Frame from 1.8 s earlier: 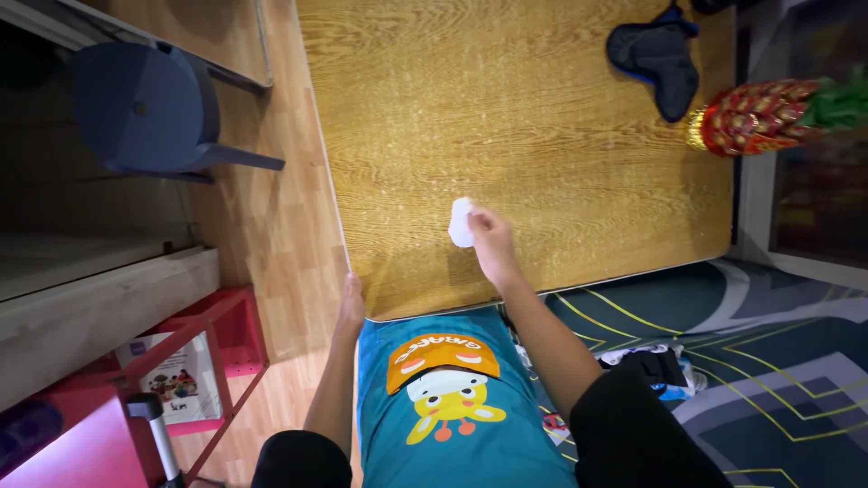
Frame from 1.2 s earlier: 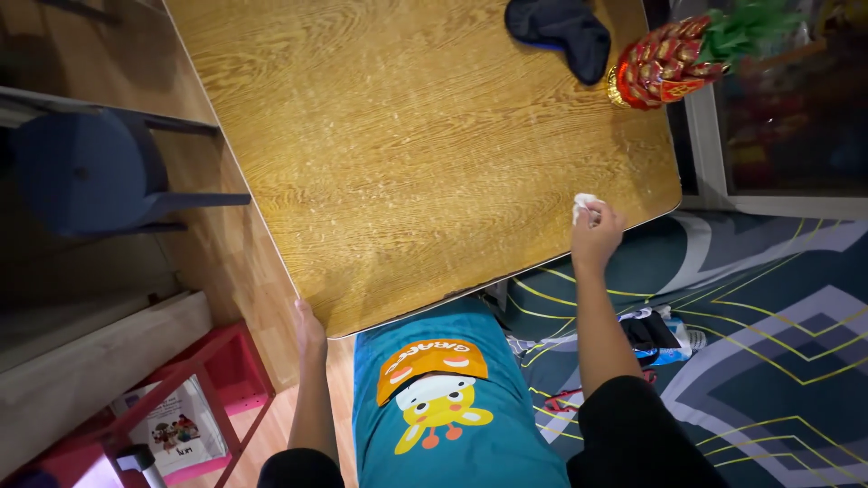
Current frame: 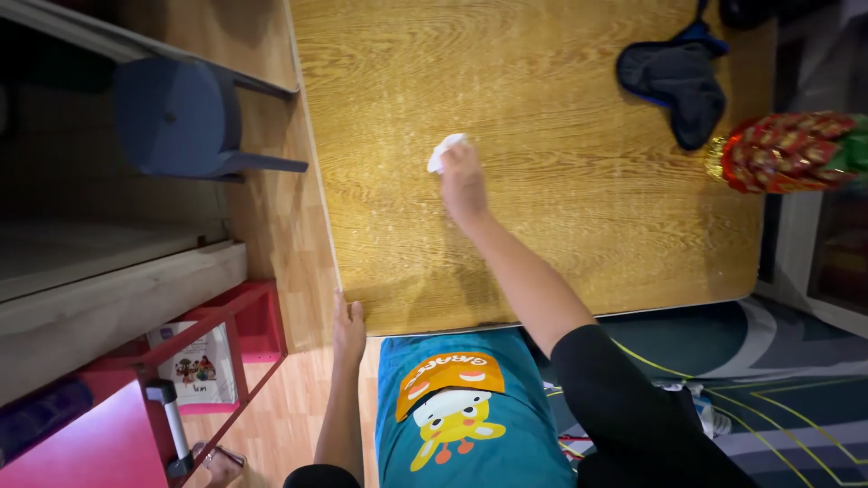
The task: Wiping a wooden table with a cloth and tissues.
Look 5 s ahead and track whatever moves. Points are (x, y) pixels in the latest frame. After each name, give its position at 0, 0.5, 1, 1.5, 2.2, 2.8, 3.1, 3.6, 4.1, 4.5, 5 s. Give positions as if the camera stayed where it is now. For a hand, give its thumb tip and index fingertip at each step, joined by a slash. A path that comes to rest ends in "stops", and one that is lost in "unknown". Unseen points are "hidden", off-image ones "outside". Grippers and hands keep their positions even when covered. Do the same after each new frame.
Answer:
crumpled white tissue: (446, 152) (343, 229) (337, 312) (331, 309) (305, 148) (274, 9) (298, 53) (361, 220) (505, 258) (632, 210) (683, 166)
left hand: (356, 301)/(338, 287) (344, 301)/(340, 287) (334, 292)/(351, 286) (305, 296)/(327, 284) (342, 300)/(342, 291) (342, 301)/(343, 290) (342, 301)/(335, 283) (348, 306)/(339, 286) (353, 307)/(336, 283) (353, 305)/(330, 282) (356, 299)/(328, 283)
right hand: (445, 168)/(440, 158) (348, 242)/(342, 236) (342, 332)/(334, 324) (334, 331)/(329, 318) (308, 159)/(305, 155) (281, 17)/(277, 14) (305, 67)/(297, 62) (365, 231)/(363, 228) (501, 268)/(496, 264) (627, 214)/(631, 214) (677, 171)/(681, 163)

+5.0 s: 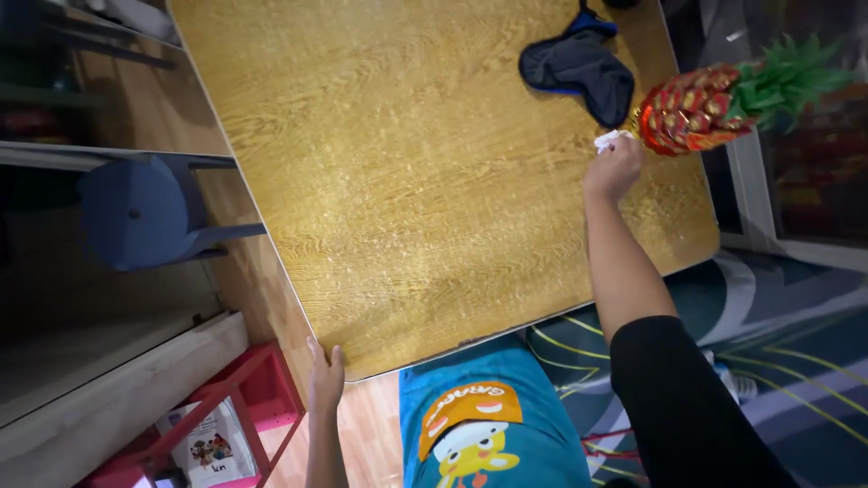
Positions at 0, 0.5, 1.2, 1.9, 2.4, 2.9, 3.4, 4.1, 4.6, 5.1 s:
crumpled white tissue: (610, 140) (477, 136) (274, 235) (512, 80) (509, 58) (271, 183) (259, 224) (238, 145) (162, 12) outside
left hand: (338, 345)/(308, 335) (335, 349)/(313, 333) (328, 348)/(314, 335) (335, 342)/(308, 337) (334, 342)/(307, 337) (330, 341)/(305, 333) (297, 350)/(287, 324) (225, 344)/(221, 325) (163, 236)/(158, 221) (141, 170)/(142, 158)
right hand: (607, 146)/(608, 137) (478, 143)/(477, 140) (281, 248)/(272, 240) (512, 88)/(513, 81) (515, 66)/(514, 62) (282, 190)/(271, 184) (264, 241)/(255, 234) (235, 168)/(233, 148) (160, 48)/(157, 14) outside

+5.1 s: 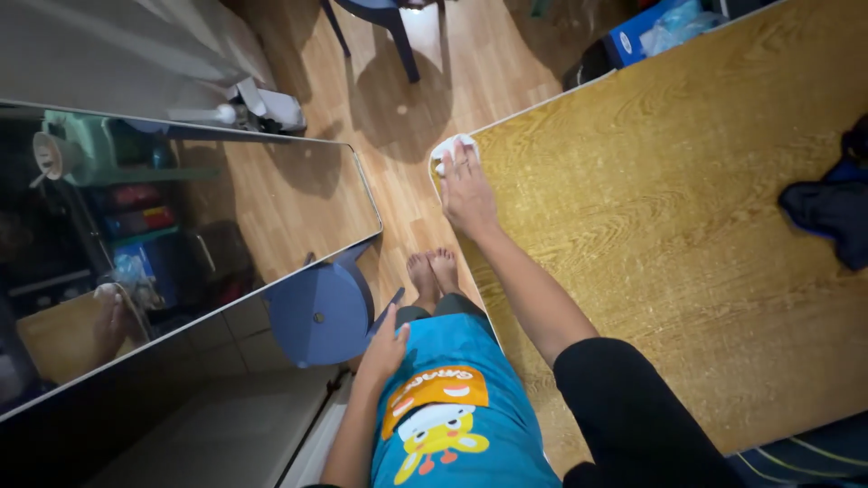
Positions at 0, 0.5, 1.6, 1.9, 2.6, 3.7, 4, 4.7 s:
crumpled white tissue: (453, 152) (671, 82) (519, 135) (491, 203) (533, 255) (548, 198) (570, 151) (734, 132)
left hand: (407, 325)/(392, 304) (417, 315)/(400, 296) (417, 341)/(403, 325) (426, 371)/(417, 354) (489, 413)/(483, 388) (572, 433)/(520, 424) stops
right hand: (442, 182)/(449, 151) (646, 100)/(666, 76) (499, 167)/(514, 134) (477, 235)/(486, 206) (512, 281)/(527, 251) (540, 226)/(540, 198) (565, 174)/(560, 151) (714, 150)/(731, 125)

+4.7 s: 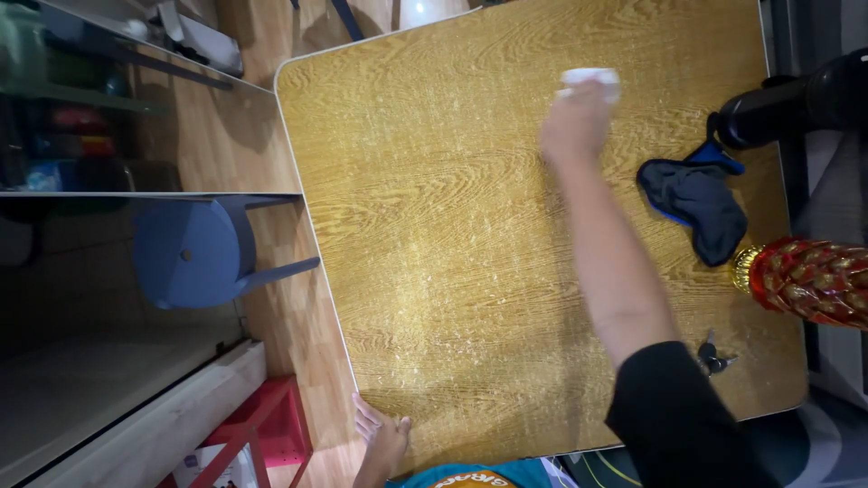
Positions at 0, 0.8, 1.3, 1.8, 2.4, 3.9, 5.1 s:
crumpled white tissue: (590, 84) (428, 333) (608, 270) (401, 380) (438, 454) (710, 367) (438, 452)
black jointed camera mount: (708, 361) (708, 361) (708, 361) (708, 361) (708, 361) (734, 382) (748, 388)
left hand: (409, 418)/(352, 396) (409, 412)/(352, 392) (410, 414)/(352, 394) (376, 419)/(365, 389) (371, 426)/(361, 397) (394, 444)/(363, 425) (384, 452)/(370, 423)
right hand: (568, 103)/(589, 78) (432, 376)/(426, 343) (577, 288)/(601, 263) (399, 417)/(398, 388) (436, 485)/(428, 462) (679, 382)/(699, 356) outside/(434, 462)

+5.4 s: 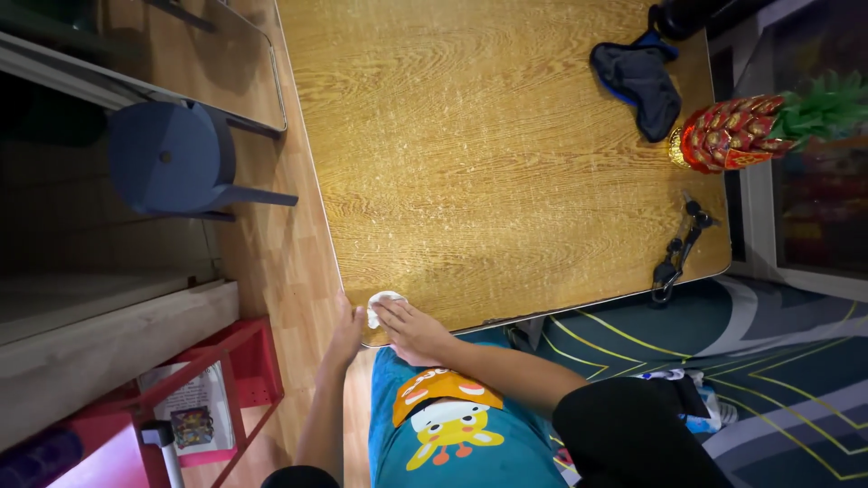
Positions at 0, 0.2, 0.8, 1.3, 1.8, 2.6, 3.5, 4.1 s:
crumpled white tissue: (384, 308) (377, 306) (368, 198) (560, 163) (616, 159) (495, 186) stops
left hand: (361, 307)/(340, 289) (359, 306)/(339, 286) (348, 309)/(338, 287) (351, 310)/(339, 289) (355, 309)/(336, 288) (405, 256)/(379, 223) (412, 234)/(392, 202) (411, 234)/(391, 202)
right hand: (392, 345)/(380, 316) (381, 346)/(367, 315) (363, 228)/(363, 208) (535, 184)/(561, 156) (587, 166)/(607, 151) (473, 210)/(484, 185) (460, 212)/(482, 177) (460, 212)/(481, 178)

